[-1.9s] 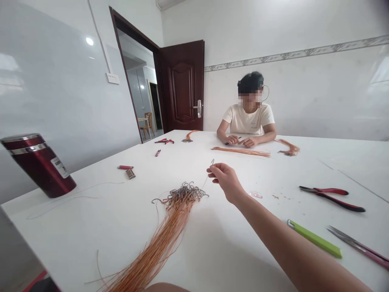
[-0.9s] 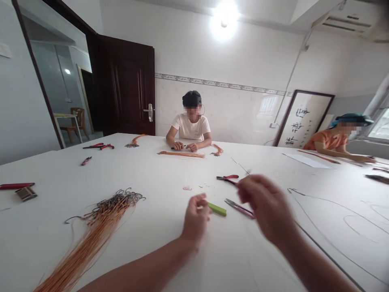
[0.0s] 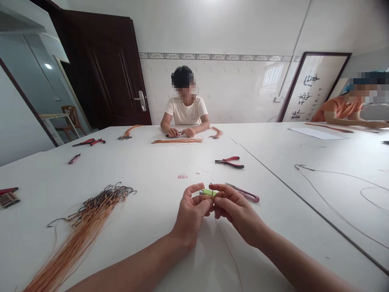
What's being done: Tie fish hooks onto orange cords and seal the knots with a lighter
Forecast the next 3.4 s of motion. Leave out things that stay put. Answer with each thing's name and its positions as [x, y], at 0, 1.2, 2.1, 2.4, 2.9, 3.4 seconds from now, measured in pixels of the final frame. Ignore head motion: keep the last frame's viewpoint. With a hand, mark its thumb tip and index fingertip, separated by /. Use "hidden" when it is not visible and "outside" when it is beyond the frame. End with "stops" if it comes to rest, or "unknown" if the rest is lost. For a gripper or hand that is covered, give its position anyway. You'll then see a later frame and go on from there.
fish hook on orange cord: [212, 191] [216, 188] [216, 197] [216, 189] [216, 188] [220, 185]
left hand: [210, 200]/[204, 187] [213, 198]/[208, 188] [216, 198]/[210, 190] [215, 197]/[211, 191] [212, 196]/[211, 190] [219, 200]/[215, 193]
right hand: [217, 196]/[211, 190] [220, 191]/[217, 199] [220, 194]/[215, 197] [219, 195]/[215, 195] [217, 195]/[217, 201] [223, 186]/[221, 192]

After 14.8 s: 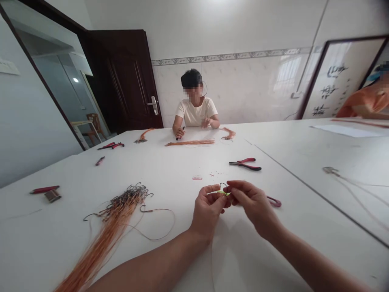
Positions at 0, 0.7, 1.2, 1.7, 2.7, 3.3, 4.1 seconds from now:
fish hook on orange cord: [224, 188] [227, 190] [226, 188] [228, 189] [227, 187] [227, 191] [240, 205]
left hand: [227, 195]/[221, 188] [229, 195]/[223, 188] [228, 195]/[221, 187] [231, 196]/[224, 188] [230, 197]/[222, 187] [222, 192]/[216, 180] [217, 188]/[212, 182]
right hand: [231, 188]/[227, 185] [233, 195]/[230, 183] [233, 195]/[230, 184] [236, 200]/[229, 185] [232, 189]/[229, 186] [231, 194]/[231, 201] [247, 210]/[243, 205]

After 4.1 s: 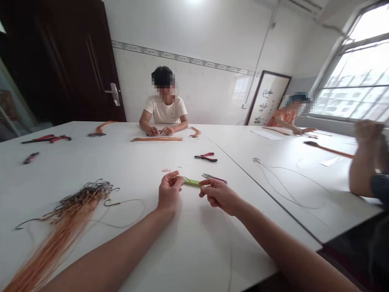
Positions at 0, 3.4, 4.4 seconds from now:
right hand: [204, 190]/[203, 188] [141, 189]/[136, 192] [117, 175]/[116, 176]

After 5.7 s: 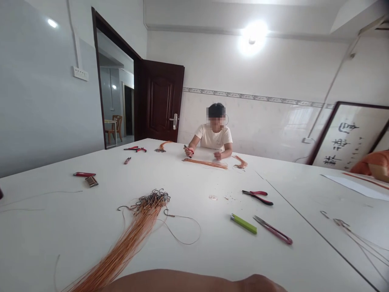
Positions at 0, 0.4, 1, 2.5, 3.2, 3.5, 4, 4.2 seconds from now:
fish hook on orange cord: hidden [288, 230] [256, 220] stops

